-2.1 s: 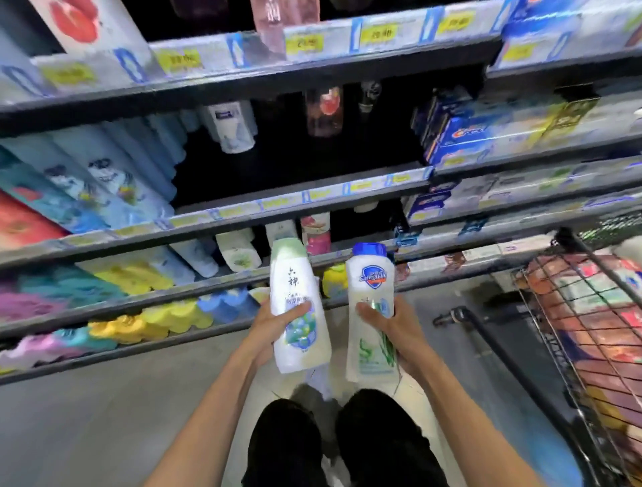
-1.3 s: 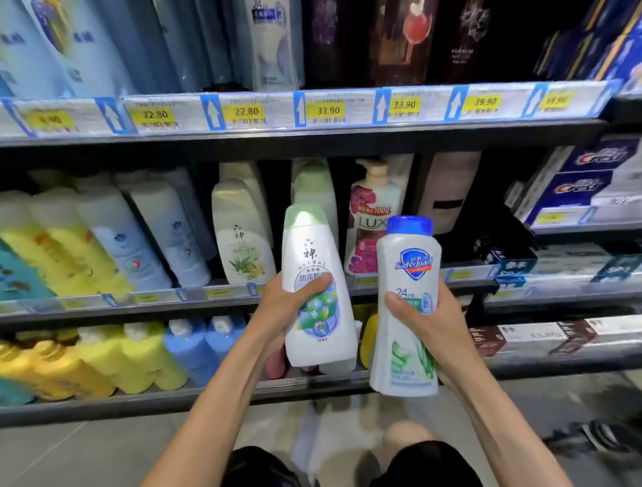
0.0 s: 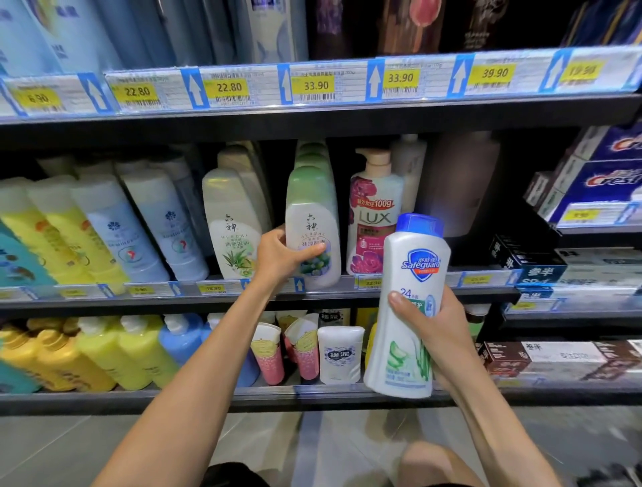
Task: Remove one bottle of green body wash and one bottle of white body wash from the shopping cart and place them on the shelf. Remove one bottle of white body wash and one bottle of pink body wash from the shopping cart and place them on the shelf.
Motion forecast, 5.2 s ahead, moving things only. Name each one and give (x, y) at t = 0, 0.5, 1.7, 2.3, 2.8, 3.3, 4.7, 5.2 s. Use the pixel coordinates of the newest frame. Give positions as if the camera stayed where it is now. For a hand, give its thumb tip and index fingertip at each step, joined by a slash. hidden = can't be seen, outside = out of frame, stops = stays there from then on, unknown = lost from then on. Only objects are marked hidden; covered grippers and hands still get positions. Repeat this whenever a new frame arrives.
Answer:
white Safeguard body wash bottle: (408, 306) (403, 303) (397, 5) outside outside outside outside outside
left hand: (325, 248)/(308, 240) (316, 255)/(299, 243) (240, 120)/(238, 76) (220, 110)/(230, 73) stops
right hand: (389, 300)/(397, 282) (382, 296)/(394, 278) (355, 20)/(382, 2) outside (265, 52)/(275, 37) (250, 55)/(272, 41) unknown

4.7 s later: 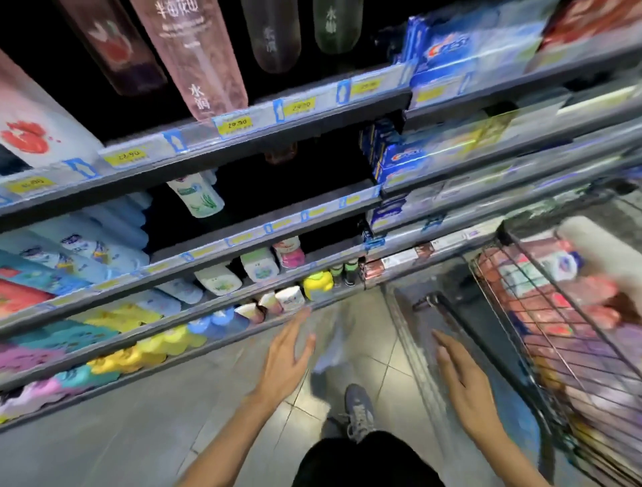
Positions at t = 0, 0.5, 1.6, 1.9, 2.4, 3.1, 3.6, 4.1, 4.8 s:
white Safeguard body wash bottle: (540, 271) (540, 271) (558, 271) (541, 276) (540, 279) (545, 228) (553, 230) (580, 214) (537, 219)
pink LUX pump bottle: (567, 299) (567, 299) (567, 299) (567, 299) (567, 299) (570, 301) (586, 304) outside (626, 234)
left hand: (315, 334)/(313, 306) (439, 391)/(440, 354) (570, 272)/(553, 253) (556, 284)/(533, 265) (557, 300)/(527, 258) (576, 235)/(553, 222) (583, 230)/(566, 225) (604, 216)/(601, 208) (589, 225)/(545, 198)
right hand: (436, 352)/(425, 335) (542, 437)/(538, 403) outside outside (630, 321)/(636, 313) (560, 288)/(571, 314) (575, 288)/(572, 302) outside (624, 244)/(604, 228)

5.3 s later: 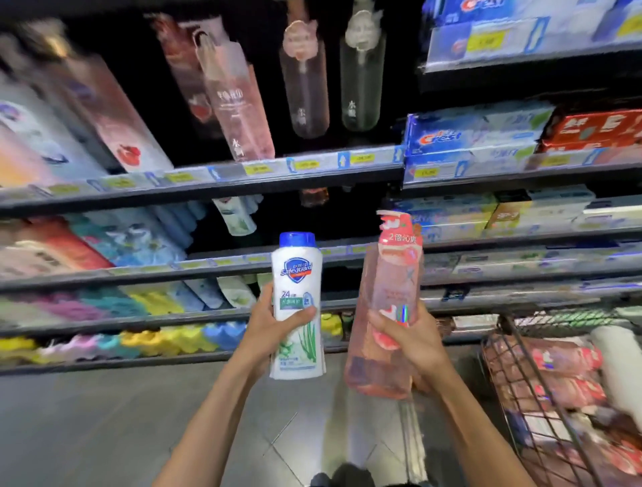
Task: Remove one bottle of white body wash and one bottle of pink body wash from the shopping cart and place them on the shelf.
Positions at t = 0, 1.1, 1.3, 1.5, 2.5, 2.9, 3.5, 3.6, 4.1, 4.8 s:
white Safeguard body wash bottle: (297, 306) (236, 285) (226, 260) (220, 244) (227, 219) (220, 221) (224, 229) stops
pink LUX pump bottle: (386, 306) (317, 295) (304, 288) (299, 285) (314, 286) (325, 291) (322, 295) (323, 295) (320, 259) (311, 193)
left hand: (317, 313)/(298, 287) (247, 279)/(244, 280) (234, 255)/(234, 254) (224, 237)/(227, 236) (237, 230)/(229, 212) (231, 236)/(222, 222) (232, 247)/(226, 229) (232, 246)/(226, 228) (289, 262)/(297, 252) (289, 266)/(295, 252)
right hand: (368, 321)/(379, 304) (305, 304)/(314, 289) (293, 295)/(300, 279) (286, 294)/(293, 278) (302, 294)/(311, 274) (316, 298)/(321, 278) (313, 302)/(320, 280) (315, 303)/(321, 280) (303, 263)/(312, 250) (294, 207)/(312, 187)

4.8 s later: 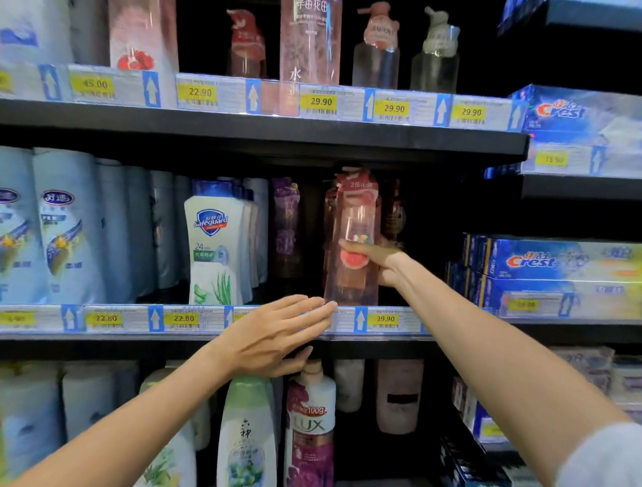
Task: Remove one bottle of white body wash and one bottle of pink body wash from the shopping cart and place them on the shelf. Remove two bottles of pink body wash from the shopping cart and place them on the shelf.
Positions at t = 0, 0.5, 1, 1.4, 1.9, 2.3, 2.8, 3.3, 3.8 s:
left hand: (313, 342)/(328, 317) (313, 343)/(327, 318) (311, 341)/(326, 316) (309, 341)/(326, 320) (376, 360)/(377, 299) unknown
right hand: (333, 245)/(352, 243) (342, 265)/(366, 245) (341, 262)/(366, 249) (390, 272)/(386, 266) outside unknown

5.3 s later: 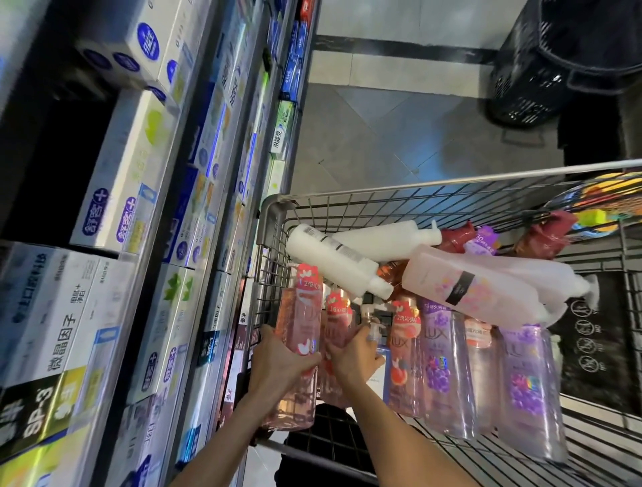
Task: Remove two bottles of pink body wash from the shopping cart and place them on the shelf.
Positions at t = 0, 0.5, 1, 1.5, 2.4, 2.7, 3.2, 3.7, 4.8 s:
pink LUX pump bottle: (298, 346) (297, 348) (313, 357) (295, 461) hidden hidden hidden hidden hidden
pink LUX pump bottle: (337, 343) (372, 362) (433, 393) (464, 476) hidden hidden hidden hidden hidden
left hand: (320, 356)/(283, 335) (325, 358)/(287, 338) (333, 363)/(319, 343) outside/(274, 438) unknown
right hand: (328, 341)/(359, 331) (363, 354)/(372, 344) (420, 379)/(406, 364) outside/(401, 421) unknown

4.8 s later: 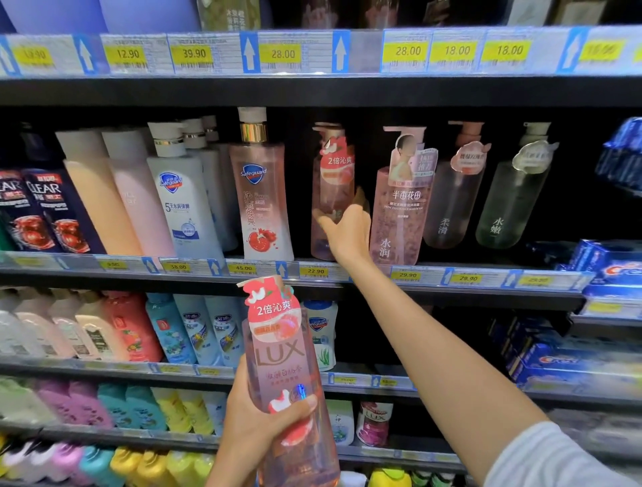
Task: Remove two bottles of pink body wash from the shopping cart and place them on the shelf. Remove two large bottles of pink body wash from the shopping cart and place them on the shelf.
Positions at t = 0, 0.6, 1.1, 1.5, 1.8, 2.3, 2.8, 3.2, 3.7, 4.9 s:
pink LUX pump bottle: (286, 387) (353, 379) (376, 318) (403, 309) (418, 307) (420, 309) (422, 305) (421, 306) (422, 311) (442, 333)
left hand: (319, 412)/(278, 351) (378, 411)/(351, 352) (410, 376)/(382, 340) (425, 368)/(402, 327) (436, 360)/(418, 320) (445, 357)/(424, 336) (430, 360)/(408, 326) (428, 360)/(406, 320) (431, 370)/(411, 325) (403, 421)/(406, 389)
right hand: (319, 212)/(334, 215) (429, 390)/(430, 370) (432, 391)/(435, 371) (439, 400)/(442, 384) (434, 398)/(446, 382) (436, 398)/(445, 381) (436, 398)/(446, 381) (436, 400)/(446, 381) (436, 400)/(446, 381) (521, 472)/(512, 447)

